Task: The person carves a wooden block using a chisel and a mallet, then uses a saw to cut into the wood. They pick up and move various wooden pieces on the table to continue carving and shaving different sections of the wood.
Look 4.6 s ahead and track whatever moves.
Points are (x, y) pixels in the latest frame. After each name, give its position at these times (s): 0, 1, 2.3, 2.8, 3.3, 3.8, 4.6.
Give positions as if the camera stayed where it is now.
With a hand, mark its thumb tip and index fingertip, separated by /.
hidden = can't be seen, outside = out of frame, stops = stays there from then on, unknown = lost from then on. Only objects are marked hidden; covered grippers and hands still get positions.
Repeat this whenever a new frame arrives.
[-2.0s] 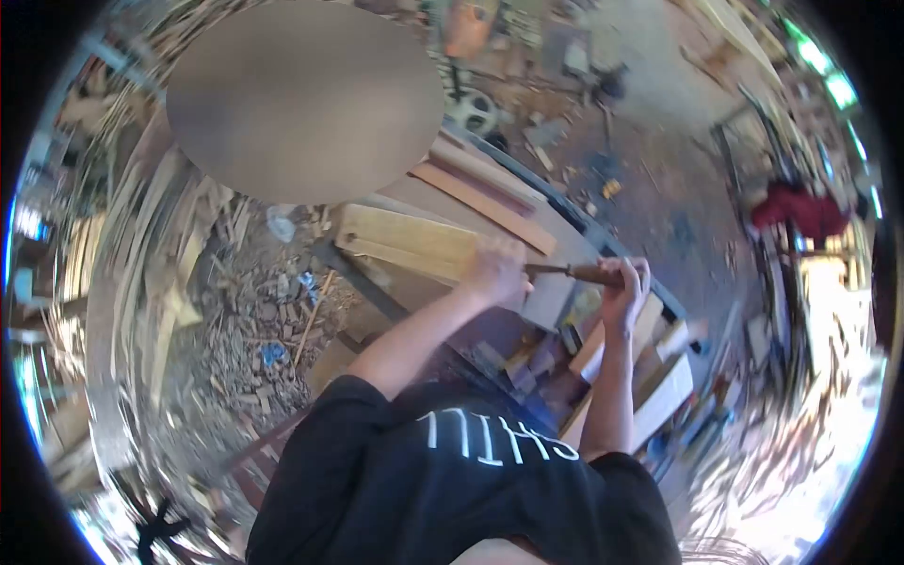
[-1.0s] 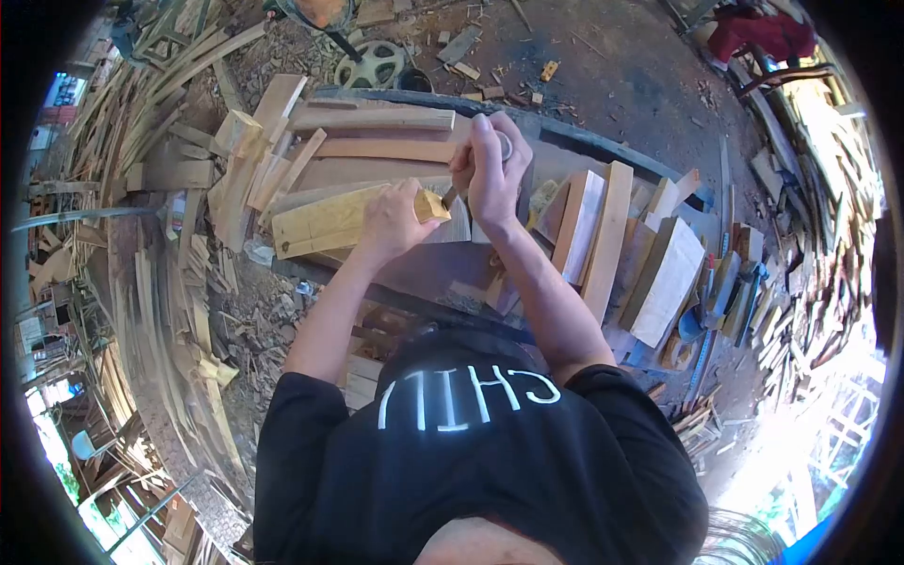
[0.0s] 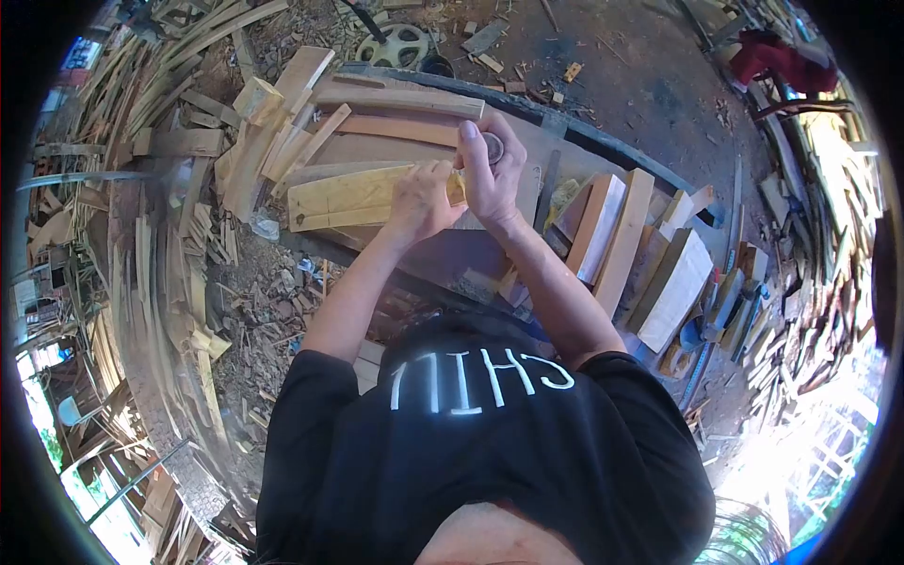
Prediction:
wooden-handled chisel: (486, 150) (449, 172) (457, 167) (459, 167) (463, 167) stops
small yellowish wooden block: (453, 186) (466, 204) (466, 204) (466, 204) (466, 204) (466, 204) hidden
long wooden beam mallet: (624, 243) (624, 264) (585, 180) (604, 192) (582, 132) (638, 273) (626, 276)
left hand: (463, 203)/(450, 176) (492, 174)/(476, 180) (489, 184)/(484, 176) (487, 180)/(483, 178) (488, 181)/(477, 177) (494, 179)/(480, 179) (496, 184)/(481, 181)
right hand: (466, 128)/(467, 146) (597, 290)/(634, 275) (597, 290)/(638, 230) (590, 351)/(652, 272) (564, 308)/(610, 251) (606, 297)/(633, 299) (569, 268)/(606, 243)

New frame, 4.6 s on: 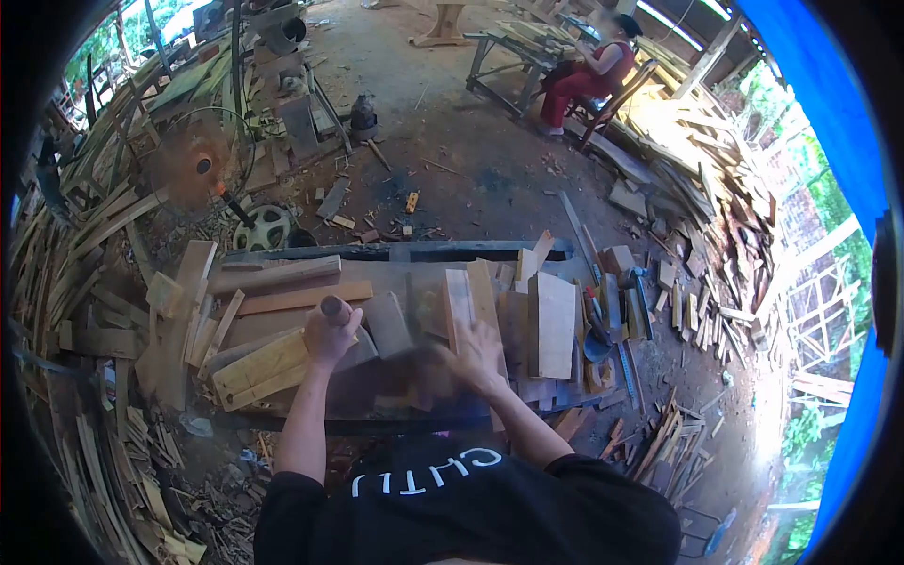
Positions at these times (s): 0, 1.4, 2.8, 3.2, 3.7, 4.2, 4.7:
wooden-handled chisel: (335, 311) (361, 309) (354, 323) (342, 312) (341, 325) (344, 313) (325, 332)
small yellowish wooden block: hidden (344, 356) (338, 329) stops
left hand: (359, 313)/(349, 315) (343, 371)/(333, 354) (326, 300)/(323, 287) (327, 302)/(326, 293) (329, 309)/(325, 285) (362, 328)/(356, 321) (358, 325)/(349, 333)
right hand: (441, 351)/(461, 319) (379, 264)/(374, 283) (364, 291)/(363, 323) (343, 284)/(342, 316) (340, 292)/(340, 313) (378, 310)/(385, 290) (483, 378)/(511, 345)

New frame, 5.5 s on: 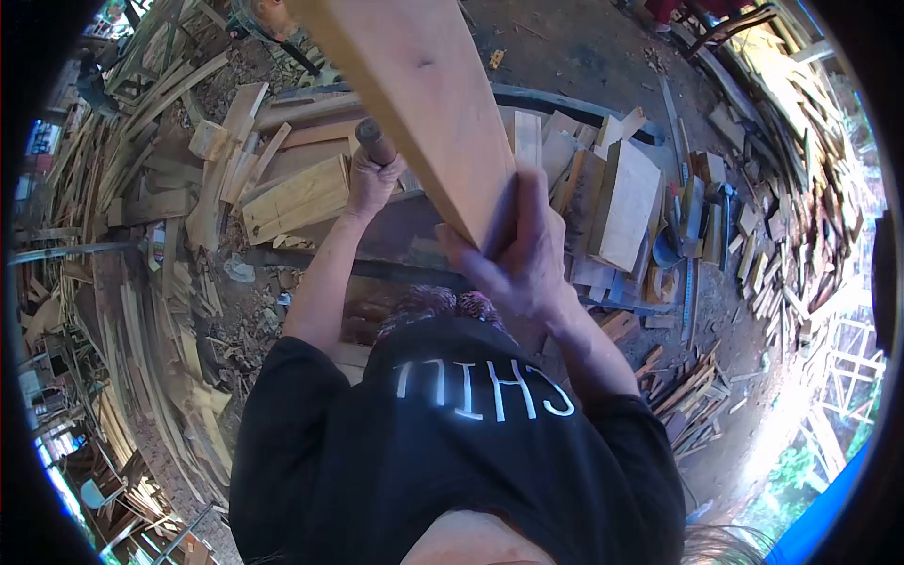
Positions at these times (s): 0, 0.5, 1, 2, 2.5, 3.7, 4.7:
wooden-handled chisel: (376, 144) (359, 141) (342, 139) (349, 142) (369, 140) (331, 175) (319, 211)
long wooden beam mallet: (445, 134) (388, 110) (406, 152) (477, 138) (444, 116) (501, 180) (564, 186)
left hand: (406, 154)/(402, 159) (391, 158)/(382, 160) (377, 141)/(371, 148) (390, 133)/(374, 142) (404, 142)/(393, 150) (361, 174)/(352, 189) (288, 184)/(298, 204)
right hand: (457, 234)/(496, 171) (443, 238)/(481, 169) (457, 235)/(482, 188) (481, 229)/(517, 186) (462, 234)/(505, 175) (495, 248)/(526, 225) (423, 222)/(421, 231)

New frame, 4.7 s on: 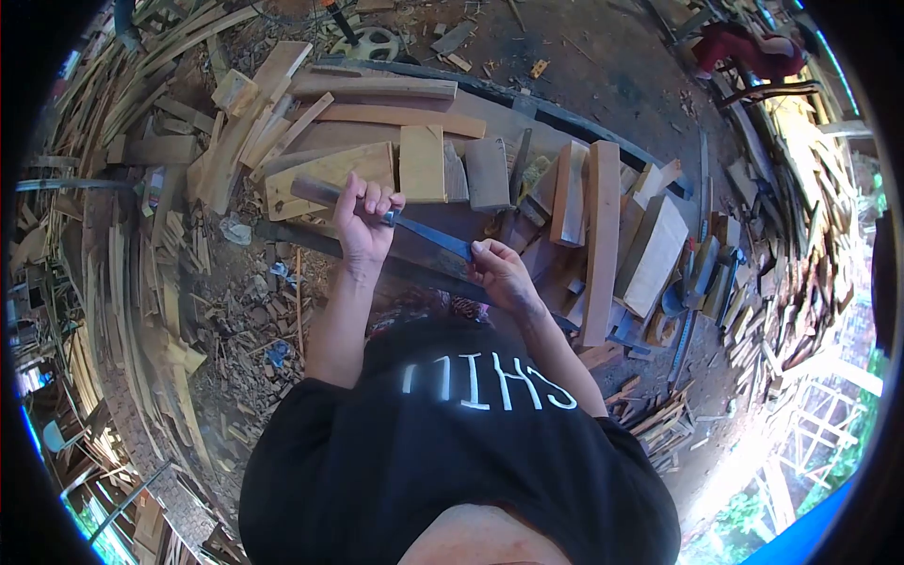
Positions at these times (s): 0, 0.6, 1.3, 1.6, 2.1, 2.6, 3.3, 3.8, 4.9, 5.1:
wooden-handled chisel: (379, 213) (333, 194) (382, 154) (413, 131) (434, 150) (428, 146) (421, 139) (439, 148) (348, 195) (346, 196)
small yellowish wooden block: (422, 164) (421, 166) (442, 162) (448, 144) (454, 150) (456, 152) (467, 142) (508, 142) (485, 185) (471, 186)
left hand: (347, 175)/(355, 200) (348, 169)/(342, 178) (396, 151)/(405, 163) (440, 146)/(440, 138) (460, 167)/(418, 128) (452, 167)/(428, 134) (447, 155)/(461, 145) (477, 158)/(471, 136) (373, 177)/(370, 171) (369, 176)/(369, 171)
right hand: (480, 243)/(475, 252) (412, 147)/(440, 118) (453, 119)/(437, 114) (477, 110)/(467, 113) (480, 148)/(485, 155) (487, 149)/(478, 159) (520, 166)/(525, 170) (545, 165)/(506, 147) (529, 183)/(475, 188) (516, 176)/(467, 184)

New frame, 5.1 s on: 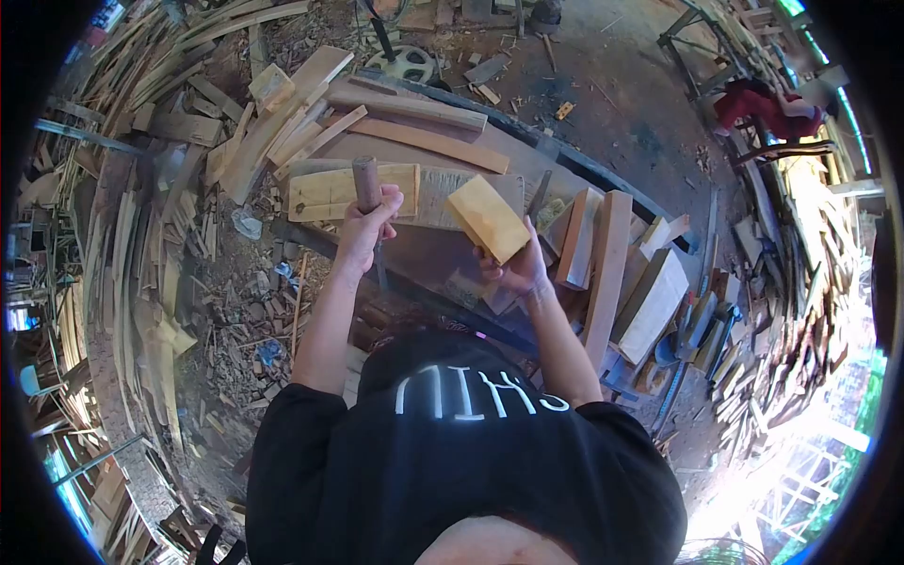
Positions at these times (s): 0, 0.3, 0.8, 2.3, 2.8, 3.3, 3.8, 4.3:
wooden-handled chisel: (371, 210) (358, 199) (365, 187) (572, 234) (570, 244) (547, 275) (527, 251) (533, 255)
small yellowish wooden block: (489, 219) (460, 216) (458, 189) (462, 202) stops
left hand: (397, 195)/(396, 191) (384, 193)/(383, 190) (386, 178)/(388, 180) (470, 200)/(449, 166) (442, 256)/(425, 239) (447, 232)/(447, 242) (446, 229)/(450, 238) (453, 237)/(458, 240)
right hand: (533, 216)/(486, 217) (489, 170)/(471, 210) (504, 186)/(508, 184) (555, 219)/(560, 220) (555, 232)/(563, 230) (526, 265)/(540, 254) (524, 290)/(516, 279) (523, 289)/(522, 270)

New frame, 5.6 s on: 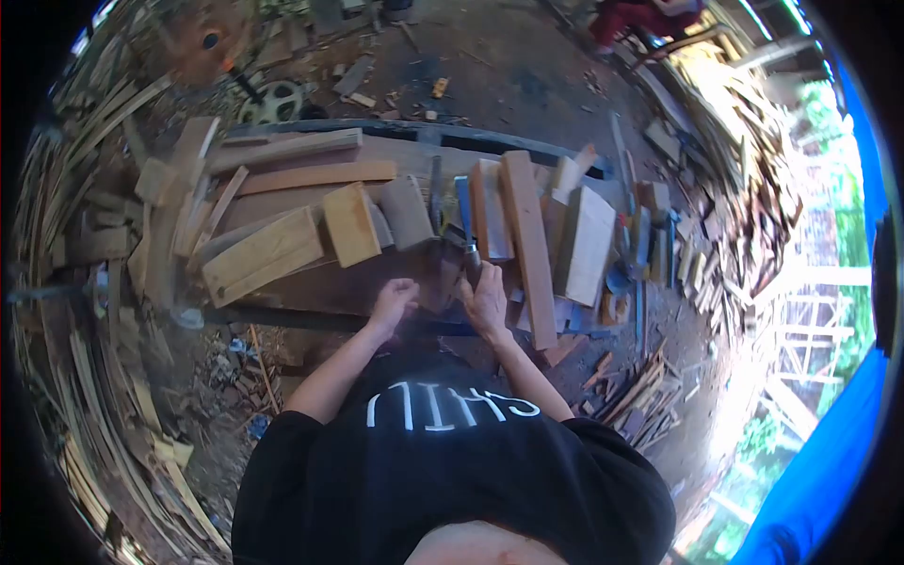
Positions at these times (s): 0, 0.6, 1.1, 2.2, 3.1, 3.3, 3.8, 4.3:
wooden-handled chisel: (470, 250) (608, 266) hidden hidden hidden hidden hidden hidden
narrow-bladed hand saw: (435, 205) (435, 205) (444, 227) (416, 201) (383, 213) (372, 218) stops
left hand: (416, 285)/(413, 282) (445, 278)/(422, 265) (441, 274)/(434, 268) (417, 218)/(420, 225) (327, 188)/(329, 180) (346, 187)/(340, 178) (353, 182)/(346, 183) (353, 183)/(347, 184)
right hand: (467, 281)/(484, 264) (600, 276)/(612, 268) (550, 283)/(549, 277) (424, 253)/(419, 257) (391, 258)/(398, 262) (387, 268)/(397, 272) stops

